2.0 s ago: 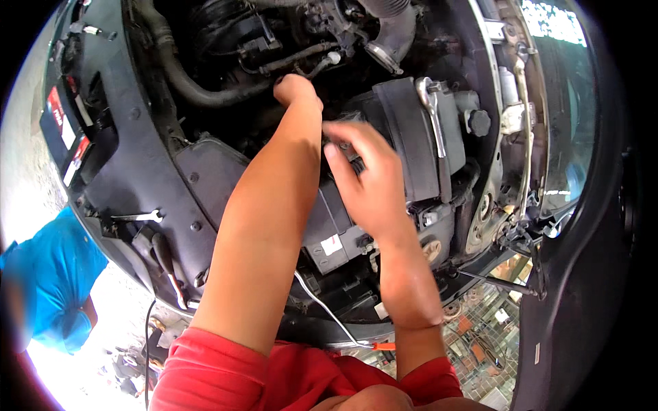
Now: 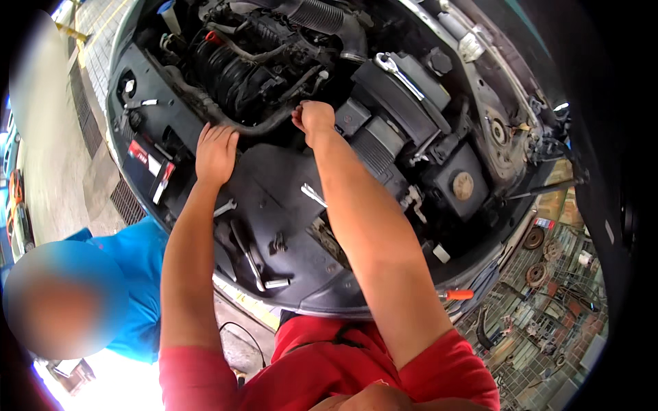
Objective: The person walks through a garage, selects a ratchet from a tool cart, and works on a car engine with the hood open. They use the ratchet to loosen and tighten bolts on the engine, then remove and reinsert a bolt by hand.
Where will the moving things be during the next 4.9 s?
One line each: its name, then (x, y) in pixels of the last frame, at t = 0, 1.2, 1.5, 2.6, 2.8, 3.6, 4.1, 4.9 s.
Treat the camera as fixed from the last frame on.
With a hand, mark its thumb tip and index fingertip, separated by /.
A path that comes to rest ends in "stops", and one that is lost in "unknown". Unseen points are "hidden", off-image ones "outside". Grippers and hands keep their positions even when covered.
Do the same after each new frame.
left hand: (235, 133)/(233, 129) (236, 138)/(238, 137) (236, 137)/(237, 137) (238, 137)/(238, 136) (238, 138)/(237, 137) (238, 138)/(237, 137) (238, 139)/(238, 134) (308, 96)/(302, 77)
right hand: (305, 106)/(298, 103) (306, 101)/(303, 99) (306, 96)/(313, 99) (317, 95)/(316, 97) (315, 94)/(314, 99) (318, 94)/(315, 100) (315, 93)/(313, 99) (302, 96)/(301, 101)

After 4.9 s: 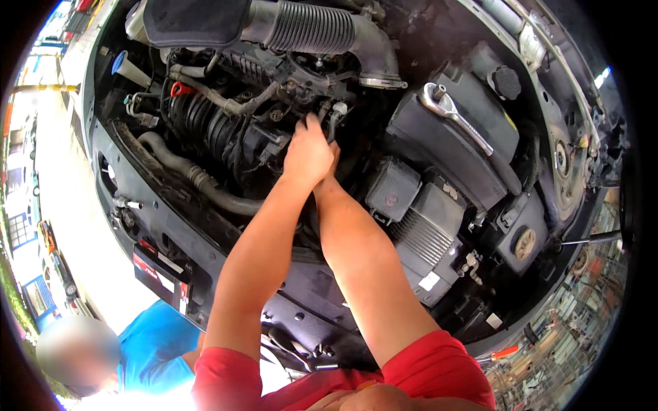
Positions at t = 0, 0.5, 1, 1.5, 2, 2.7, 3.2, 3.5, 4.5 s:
left hand: (325, 144)/(311, 116) (330, 142)/(314, 118) (325, 140)/(314, 115) (336, 140)/(317, 108) (334, 139)/(319, 109) (325, 132)/(323, 106) (322, 132)/(322, 118) (320, 136)/(324, 138) (329, 130)/(324, 134)
right hand: (316, 135)/(317, 139) (318, 137)/(320, 140) (318, 139)/(328, 136) (321, 139)/(324, 142) (357, 140)/(345, 136) (360, 139)/(354, 132) (339, 131)/(343, 125) (337, 133)/(342, 126) (347, 138)/(350, 127)

